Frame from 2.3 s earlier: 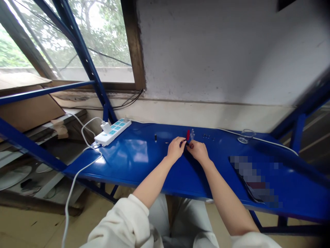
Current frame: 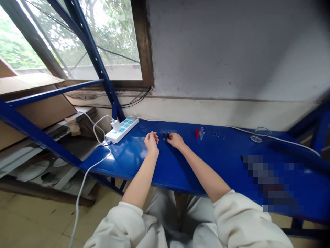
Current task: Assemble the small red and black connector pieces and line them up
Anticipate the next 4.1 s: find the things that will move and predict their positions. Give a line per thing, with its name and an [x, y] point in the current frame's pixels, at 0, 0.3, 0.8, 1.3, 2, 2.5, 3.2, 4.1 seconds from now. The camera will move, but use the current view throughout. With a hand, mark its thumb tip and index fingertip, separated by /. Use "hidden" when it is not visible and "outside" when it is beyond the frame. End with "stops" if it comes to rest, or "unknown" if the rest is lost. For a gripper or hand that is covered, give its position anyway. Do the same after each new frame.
red connector sleeve: [197, 135] [197, 135] [197, 135] [193, 136] [187, 137] [188, 137] [191, 140] [174, 137]
left hand: [153, 132]/[155, 134] [153, 131]/[155, 133] [196, 145]/[199, 136] [197, 137]/[198, 136] [186, 137]/[186, 137] [186, 136]/[186, 135] [189, 140]/[189, 139] [158, 129]/[164, 133]
right hand: [168, 140]/[169, 139] [168, 141]/[169, 138] [201, 140]/[200, 141] [202, 140]/[205, 138] [196, 140]/[196, 141] [194, 140]/[194, 142] [191, 140]/[191, 141] [172, 139]/[172, 139]

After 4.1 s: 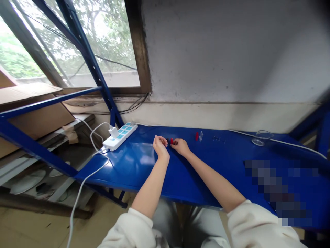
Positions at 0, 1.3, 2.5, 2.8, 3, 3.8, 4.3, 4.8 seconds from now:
red connector sleeve: [196, 137] [196, 137] [193, 145] [190, 141] [190, 140] [193, 142] [190, 141] [181, 143]
left hand: [156, 135]/[163, 139] [199, 148]/[200, 137] [191, 146]/[191, 144] [189, 142]/[188, 140] [188, 141]/[187, 140] [191, 142]/[190, 143] [190, 142]/[191, 137] [165, 135]/[166, 135]
right hand: [171, 145]/[172, 145] [202, 145]/[202, 143] [198, 144]/[199, 139] [196, 146]/[196, 143] [202, 136]/[201, 135] [195, 137]/[195, 141] [189, 145]/[187, 144] [181, 145]/[180, 144]

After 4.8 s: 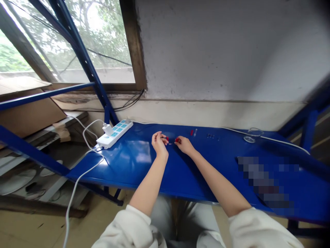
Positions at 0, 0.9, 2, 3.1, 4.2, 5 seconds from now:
red connector sleeve: [192, 133] [192, 133] [192, 144] [189, 140] [188, 138] [179, 138]
clear connector insert: [196, 132] [196, 132] hidden [184, 140] [181, 137] hidden
left hand: [160, 133]/[161, 133] [192, 148]/[192, 151] [188, 148]/[192, 139] [185, 141]/[184, 140] [182, 138]/[181, 135] [180, 140]/[181, 145]
right hand: [176, 142]/[176, 142] [195, 139]/[197, 140] [190, 147]/[190, 146] [190, 141]/[186, 139] [187, 141]/[187, 139] [181, 145]/[182, 142]

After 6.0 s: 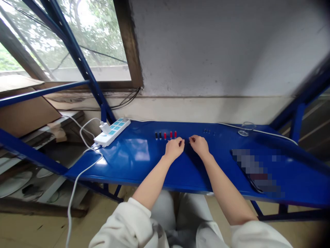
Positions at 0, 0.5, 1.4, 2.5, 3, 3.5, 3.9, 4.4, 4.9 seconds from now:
red connector sleeve: [175, 134] [175, 134] [180, 133] [179, 137] [184, 138] [191, 129] [188, 128] [189, 128] [187, 125]
clear connector insert: hidden hidden [184, 134] [180, 132] hidden hidden hidden hidden [194, 131]
left hand: [184, 140]/[183, 144] [170, 131]/[173, 134] [178, 134]/[178, 132] [178, 132]/[179, 135] [178, 136]/[179, 135] [187, 143]/[186, 146] [188, 144]/[187, 148] stops
right hand: [191, 139]/[189, 141] [175, 139]/[176, 136] [189, 131]/[183, 132] [179, 138]/[180, 139] [183, 137]/[185, 138] [189, 130]/[191, 130] [188, 130]/[188, 129] [190, 131]/[190, 130] [196, 122]/[194, 120]

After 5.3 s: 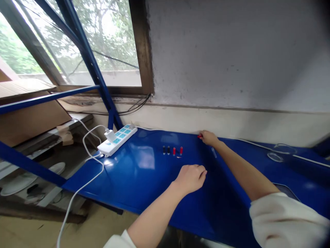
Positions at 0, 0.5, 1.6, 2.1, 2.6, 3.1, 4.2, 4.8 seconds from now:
red connector sleeve: [181, 150] [181, 150] [181, 150] [181, 150] [181, 150] hidden [203, 166] [190, 160]
red connector sleeve: [200, 136] [200, 145] stops
clear connector insert: [214, 152] hidden [213, 152] [210, 149] [203, 149] [203, 147] [206, 146] [206, 146]
left hand: [206, 172]/[205, 175] [205, 171]/[204, 175] [205, 171]/[204, 174] [205, 171]/[204, 174] [204, 170]/[203, 172] [188, 158]/[182, 143] [199, 159]/[200, 159] [187, 151]/[187, 156]
right hand: [201, 137]/[200, 136] [199, 148]/[198, 147] [216, 152]/[216, 151] [208, 150]/[207, 149] [202, 149]/[203, 148] [201, 149]/[202, 148] unknown

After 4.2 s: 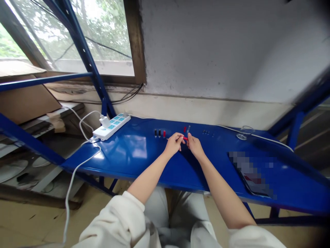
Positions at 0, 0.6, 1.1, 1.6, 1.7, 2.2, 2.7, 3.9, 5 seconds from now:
red connector sleeve: [164, 134] [164, 134] [164, 134] [164, 134] [164, 134] [164, 134] [164, 134] [178, 133] [176, 135]
red connector sleeve: [185, 139] [175, 135] [181, 140] [186, 133] [185, 132] stops
clear connector insert: hidden [183, 137] hidden hidden hidden hidden [188, 132] stops
left hand: [183, 137]/[184, 137] [174, 131]/[174, 135] [180, 135]/[181, 138] [177, 138]/[179, 140] [177, 139]/[179, 140] [179, 140]/[181, 141] [179, 140]/[181, 140] [175, 131]/[177, 133] [175, 131]/[176, 137]

